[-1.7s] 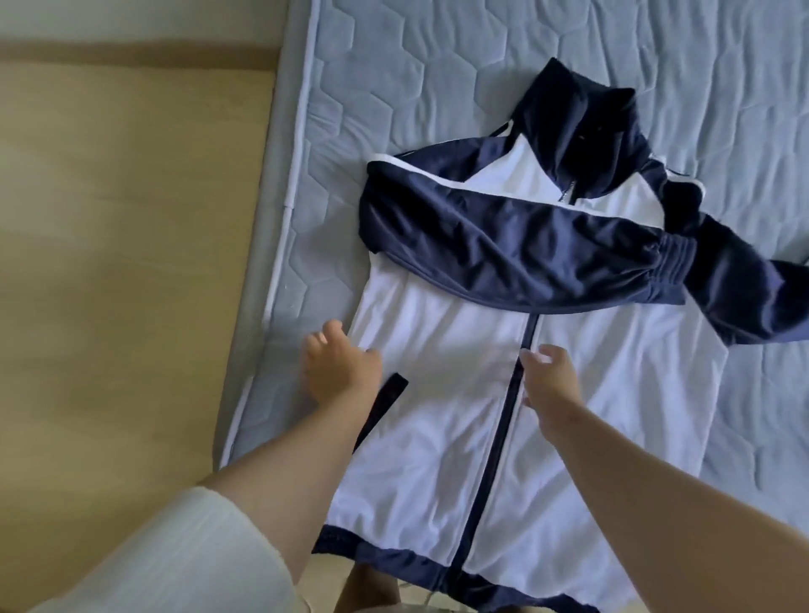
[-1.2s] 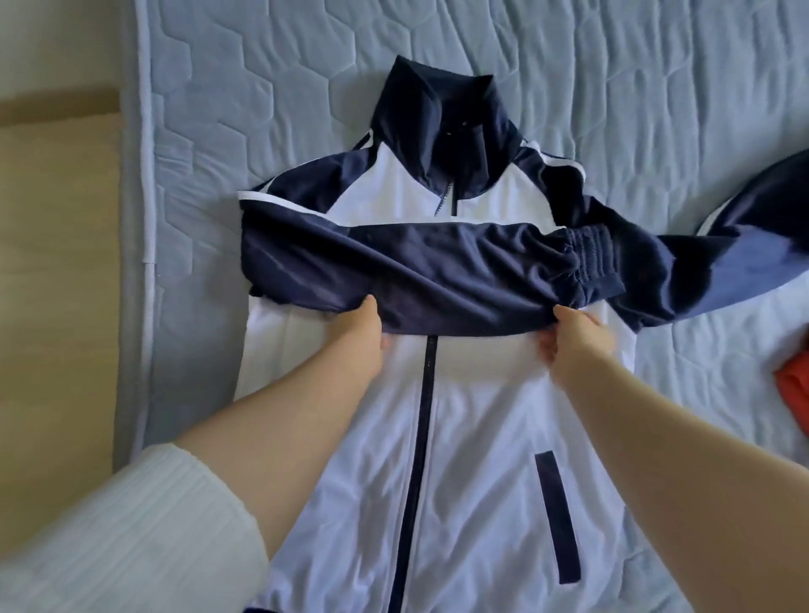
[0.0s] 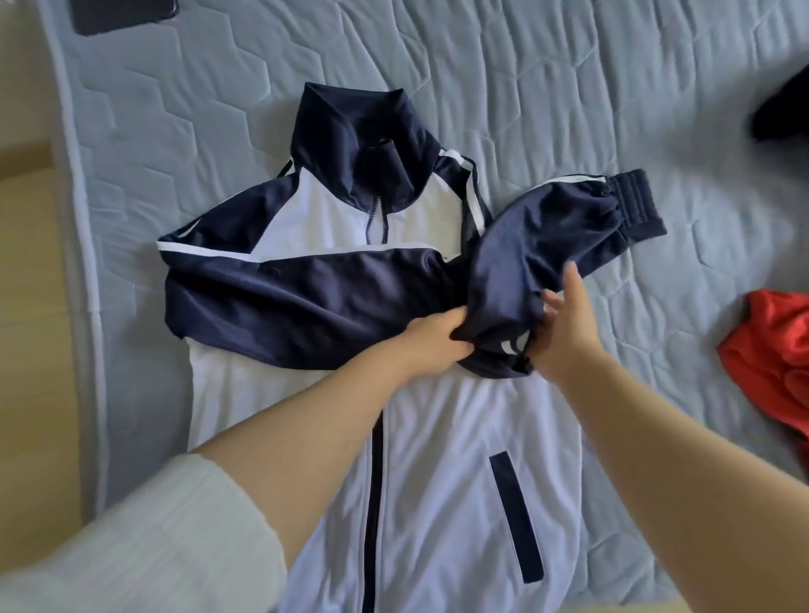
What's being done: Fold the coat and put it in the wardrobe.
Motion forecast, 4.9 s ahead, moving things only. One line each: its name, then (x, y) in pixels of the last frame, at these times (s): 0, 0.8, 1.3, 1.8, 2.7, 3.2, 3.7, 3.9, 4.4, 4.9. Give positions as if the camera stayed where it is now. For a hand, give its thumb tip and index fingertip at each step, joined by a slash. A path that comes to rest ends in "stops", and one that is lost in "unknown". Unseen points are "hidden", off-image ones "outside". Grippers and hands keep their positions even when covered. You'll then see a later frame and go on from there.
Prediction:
white and navy track jacket: (379, 348) (375, 374) (369, 369) (378, 367) (374, 363) (378, 355) (381, 359) (379, 370) (378, 377) (385, 412)
left hand: (471, 342)/(480, 306) (335, 308)/(327, 283) (256, 298)/(254, 272) (349, 295)/(284, 255) (204, 304)/(224, 304) (347, 310)/(333, 290) (363, 352)/(355, 312) (345, 427)/(345, 378) outside outside/(346, 578)
right hand: (545, 263)/(514, 285) (432, 380)/(418, 356) (561, 238)/(584, 182) (554, 332)/(533, 308) (514, 349)/(511, 335) (528, 264)/(551, 219) (512, 285)/(512, 253) (489, 427)/(496, 395) outside/(394, 573) outside/(408, 560)

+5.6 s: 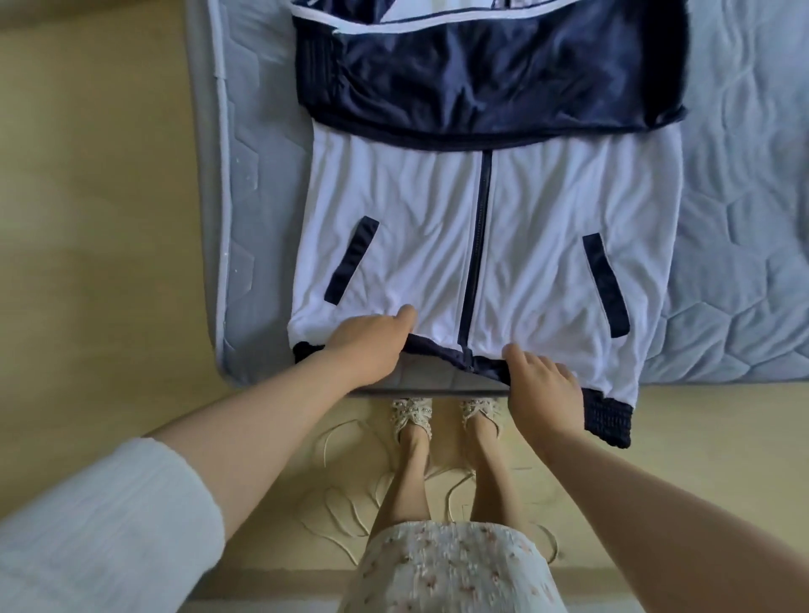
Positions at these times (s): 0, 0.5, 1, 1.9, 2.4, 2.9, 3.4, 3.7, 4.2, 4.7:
white and navy track jacket: (487, 164) (493, 134) (474, 205) (514, 80) (495, 111) (494, 112) (516, 82) (610, 59) (629, 98) (618, 106)
left hand: (375, 331)/(399, 319) (379, 294)/(410, 265) (374, 431)/(356, 402) outside (331, 116)/(308, 104) (339, 106)/(288, 108) outside outside (594, 69)/(603, 76) (626, 79)/(603, 76)
right hand: (529, 379)/(508, 355) (580, 323)/(564, 321) (491, 482)/(512, 436) outside (519, 152)/(509, 121) (517, 147)/(512, 118) (565, 131)/(570, 102) (660, 135)/(669, 106) (716, 121)/(711, 144) (673, 136)/(708, 113)

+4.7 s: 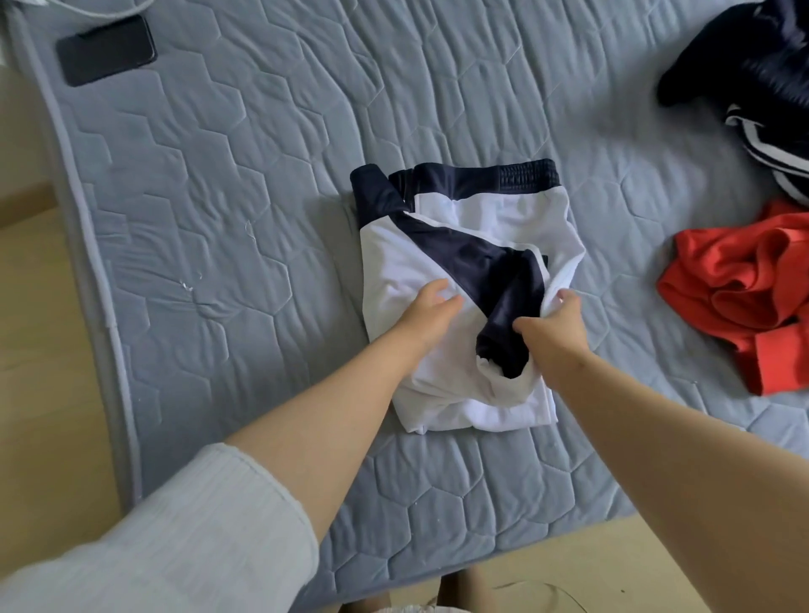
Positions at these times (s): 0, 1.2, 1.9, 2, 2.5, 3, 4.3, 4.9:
white and navy track jacket: (468, 297) (356, 314) (388, 316) (390, 318) (393, 342) (302, 279) (301, 428) (307, 424)
left hand: (459, 293)/(448, 275) (284, 320)/(290, 307) (360, 277)/(360, 208) (362, 287)/(364, 250) (359, 319)/(368, 299) (218, 248)/(202, 212) (228, 503)/(232, 510) (220, 463)/(226, 465)
right hand: (519, 321)/(546, 288) (360, 404)/(351, 421) (379, 407)/(385, 406) (377, 411)/(385, 407) (395, 423)/(398, 408) (434, 203)/(440, 227) (375, 374)/(381, 379) (352, 370)/(380, 365)

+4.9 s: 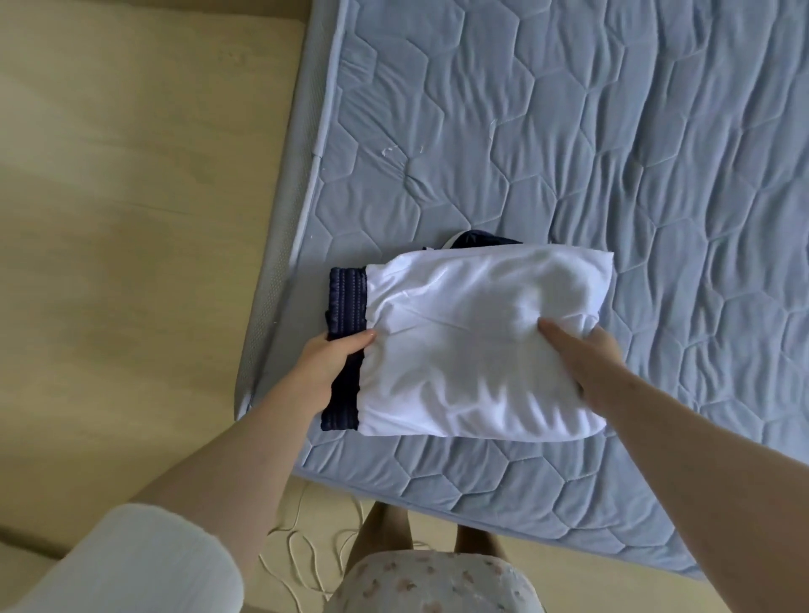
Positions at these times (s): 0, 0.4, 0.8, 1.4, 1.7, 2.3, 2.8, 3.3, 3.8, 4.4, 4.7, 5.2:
white and navy track jacket: (468, 341) (370, 289) hidden hidden hidden hidden hidden hidden hidden hidden hidden hidden
left hand: (379, 333)/(372, 337) (157, 249)/(151, 244) unknown
right hand: (538, 315)/(557, 325) (540, 173)/(562, 182) unknown

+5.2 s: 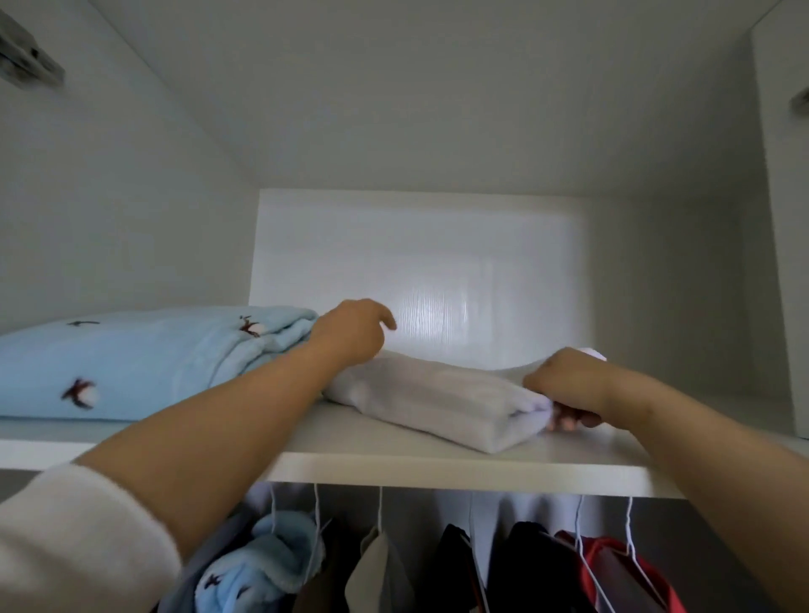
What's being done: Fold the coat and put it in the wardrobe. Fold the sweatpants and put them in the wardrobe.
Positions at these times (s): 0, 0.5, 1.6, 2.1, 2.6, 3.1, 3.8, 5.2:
white and navy track jacket: (449, 398) (396, 403) (377, 411) hidden hidden hidden hidden hidden
left hand: (372, 324)/(398, 325) (338, 380)/(371, 388) (361, 453)/(385, 443) unknown
right hand: (530, 403)/(538, 420) (439, 403)/(434, 395) (471, 436)/(472, 422) unknown

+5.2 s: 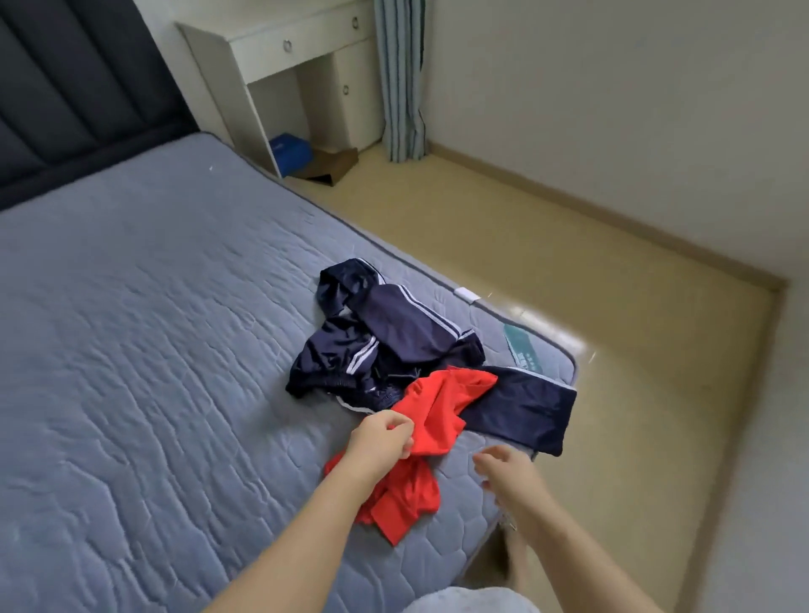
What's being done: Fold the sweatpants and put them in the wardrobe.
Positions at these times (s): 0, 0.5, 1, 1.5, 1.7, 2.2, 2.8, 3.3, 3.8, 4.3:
navy sweatpants with white stripes: (392, 339) (392, 339) (390, 347) (380, 334) (375, 318) (400, 293) (369, 287) outside (278, 238) (389, 353)
left hand: (407, 422)/(416, 425) (409, 382)/(420, 375) (383, 394)/(367, 402) (357, 357)/(344, 343) (329, 321)/(328, 304) (347, 182)/(364, 150) (272, 147)/(261, 147) unknown
right hand: (473, 460)/(472, 468) (474, 356)/(475, 353) (454, 384)/(453, 381) (435, 368)/(430, 368) (417, 334)/(408, 330) (376, 285)/(380, 235) (385, 136)/(351, 120) unknown

